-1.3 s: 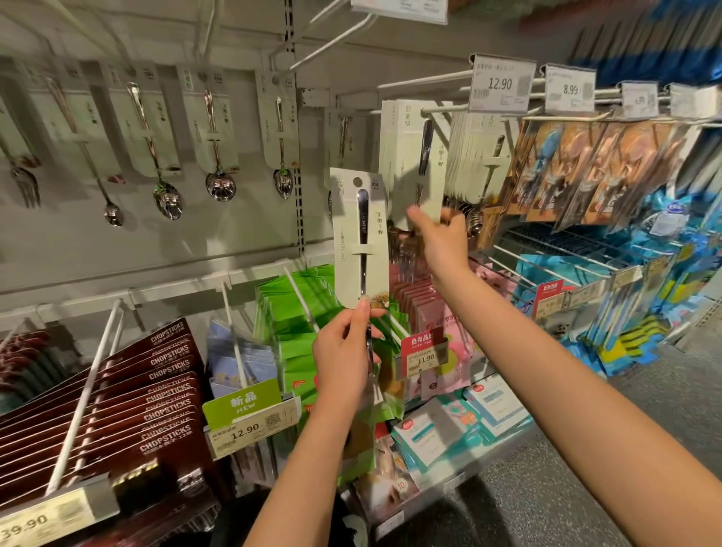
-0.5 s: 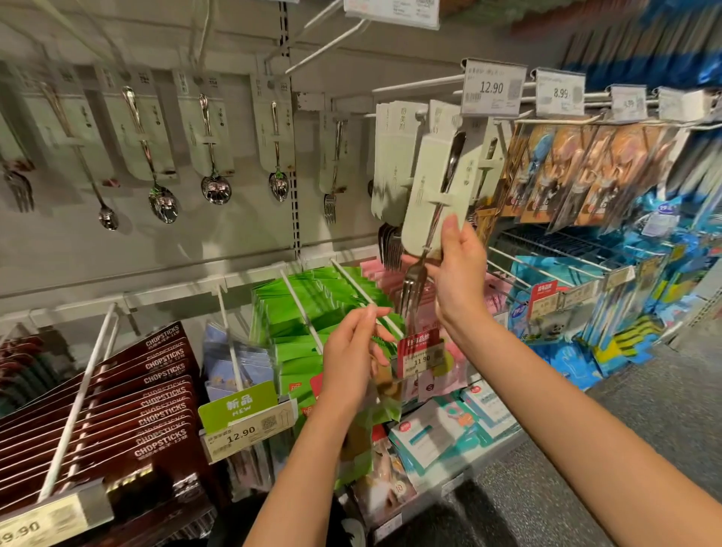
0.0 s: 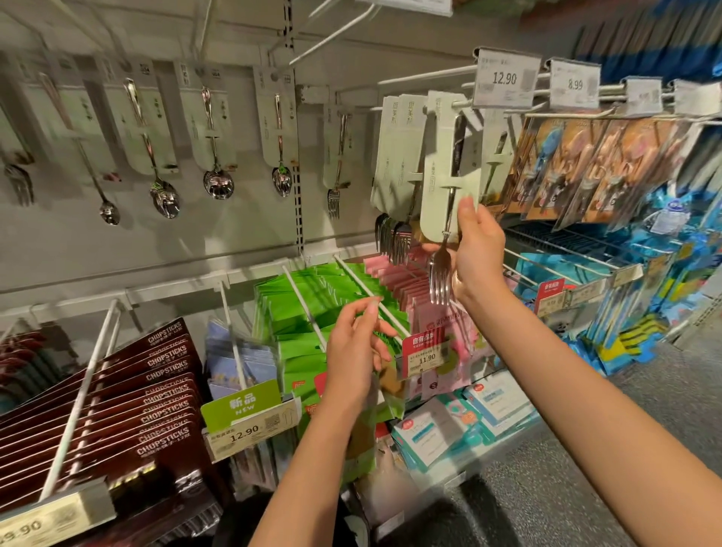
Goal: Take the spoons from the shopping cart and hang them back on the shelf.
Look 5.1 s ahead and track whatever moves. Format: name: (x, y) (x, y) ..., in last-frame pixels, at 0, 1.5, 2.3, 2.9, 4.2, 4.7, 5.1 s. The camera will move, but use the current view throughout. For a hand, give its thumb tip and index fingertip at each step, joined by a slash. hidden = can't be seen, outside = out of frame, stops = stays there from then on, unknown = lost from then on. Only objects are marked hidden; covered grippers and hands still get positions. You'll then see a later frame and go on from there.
left hand: (375, 302)/(386, 298) outside unknown
right hand: (464, 198)/(443, 200) outside unknown

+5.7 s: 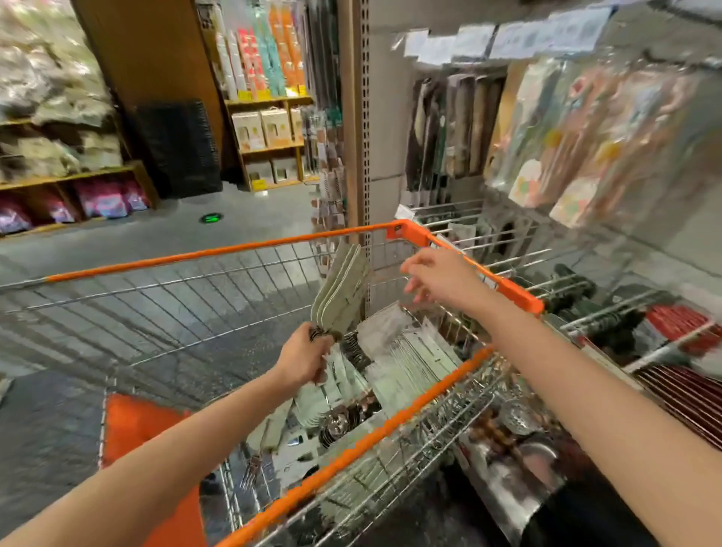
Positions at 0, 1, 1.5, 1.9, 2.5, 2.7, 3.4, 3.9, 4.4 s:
bunch of carded forks: (336, 299) outside outside hidden hidden hidden hidden hidden hidden
left hand: (327, 340)/(324, 339) outside outside unknown
right hand: (409, 267)/(400, 276) outside outside unknown

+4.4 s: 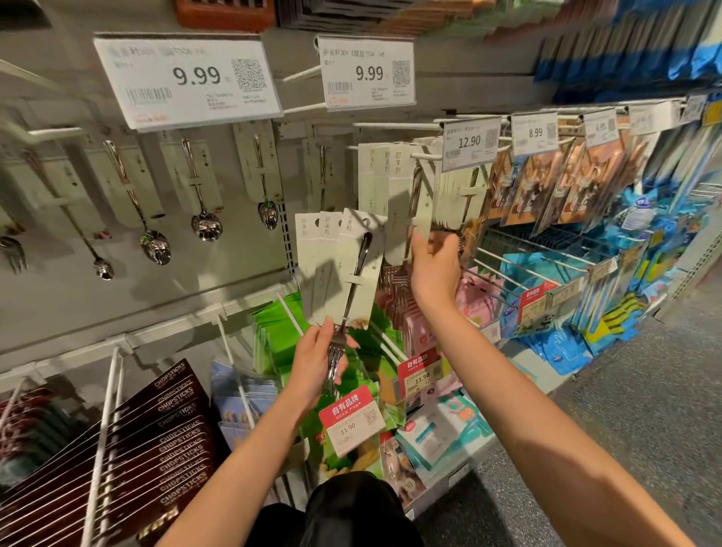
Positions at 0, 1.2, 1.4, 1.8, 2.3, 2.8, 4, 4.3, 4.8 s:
bunch of carded forks: (341, 276) (374, 270) (364, 276) (370, 295) (364, 304) (361, 306) (391, 337) (400, 342) (396, 343)
fork on pale card: (408, 209) (398, 185) (398, 185) (398, 185) hidden hidden hidden hidden hidden
fork on pale card: (357, 276) (445, 235) (454, 240) (446, 227) (424, 223) (411, 214) (411, 214) hidden hidden
fork on pale card: hidden hidden hidden (380, 297) (376, 308) (374, 311) (469, 234) (456, 235) (412, 218)
left hand: (332, 320)/(346, 339) (376, 317)/(390, 341) (373, 319)/(392, 338) (378, 335)/(394, 356) (371, 347)/(389, 373) (367, 349)/(389, 371) (398, 380)/(412, 404) (403, 387)/(412, 411) (404, 388)/(416, 408)
right hand: (418, 232)/(425, 241) (452, 224)/(441, 239) (461, 226)/(449, 236) (457, 212)/(465, 240) (433, 205)/(449, 239) (402, 263)/(401, 282) (473, 208)/(464, 218) (461, 212)/(450, 217) (416, 210)/(427, 215)

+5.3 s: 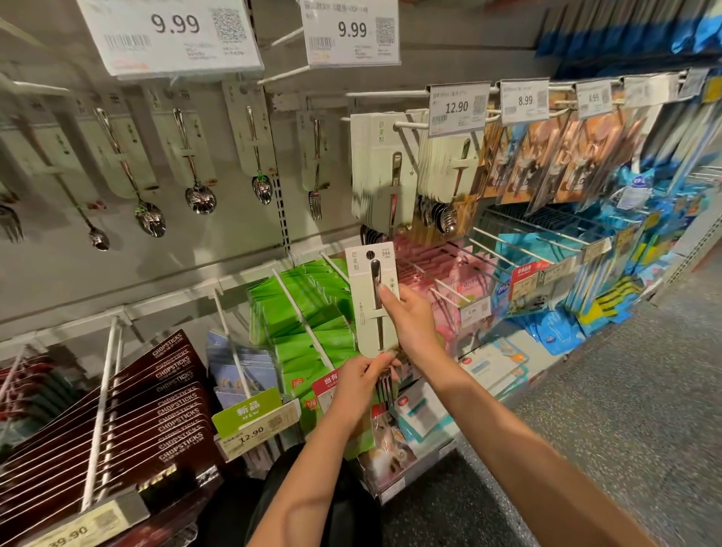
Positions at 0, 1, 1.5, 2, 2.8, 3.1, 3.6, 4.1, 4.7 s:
bunch of carded forks: (376, 309) (417, 203) (392, 186) (392, 185) hidden hidden hidden hidden hidden
left hand: (389, 350)/(400, 376) (377, 342)/(396, 360) (383, 349)/(398, 365) (305, 348)/(322, 354) unknown
right hand: (383, 285)/(373, 297) (429, 183)/(438, 205) (393, 179)/(409, 203) (339, 288)/(344, 301) outside unknown

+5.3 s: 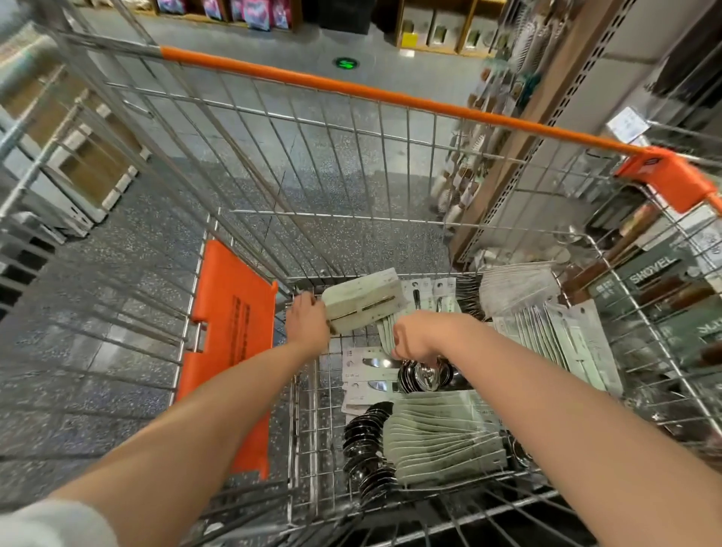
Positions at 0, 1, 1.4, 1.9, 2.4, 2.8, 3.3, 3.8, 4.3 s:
bunch of carded forks: (357, 301) (361, 305) (358, 306) (357, 307) (357, 309) (361, 312) (374, 298) (502, 275) (701, 346)
left hand: (320, 322)/(318, 308) (334, 323)/(317, 303) (322, 333)/(321, 304) (318, 336)/(311, 311) (320, 334)/(312, 309) (318, 331)/(325, 320) (319, 306)/(324, 305) (438, 275)/(435, 274) (576, 304)/(601, 287)
right hand: (394, 351)/(404, 354) (393, 352)/(403, 349) (397, 347)/(403, 346) (397, 348)/(401, 345) (400, 346)/(404, 347) (401, 334)/(406, 333) (435, 298)/(448, 302) (703, 207)/(666, 245) outside

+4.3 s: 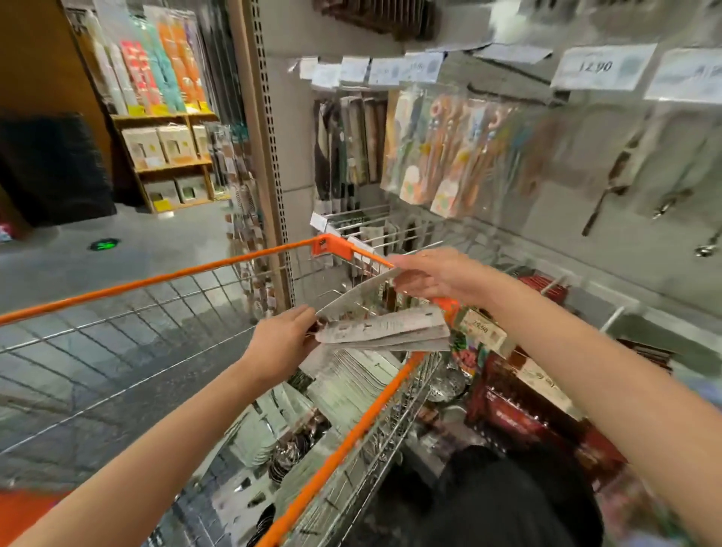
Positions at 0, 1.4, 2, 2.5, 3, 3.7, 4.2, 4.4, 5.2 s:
bunch of carded forks: (372, 325) (703, 307) outside outside outside outside outside outside outside
left hand: (309, 342)/(313, 326) (676, 350)/(678, 355) outside outside outside outside outside outside outside
right hand: (387, 264)/(389, 276) outside outside outside outside outside unknown

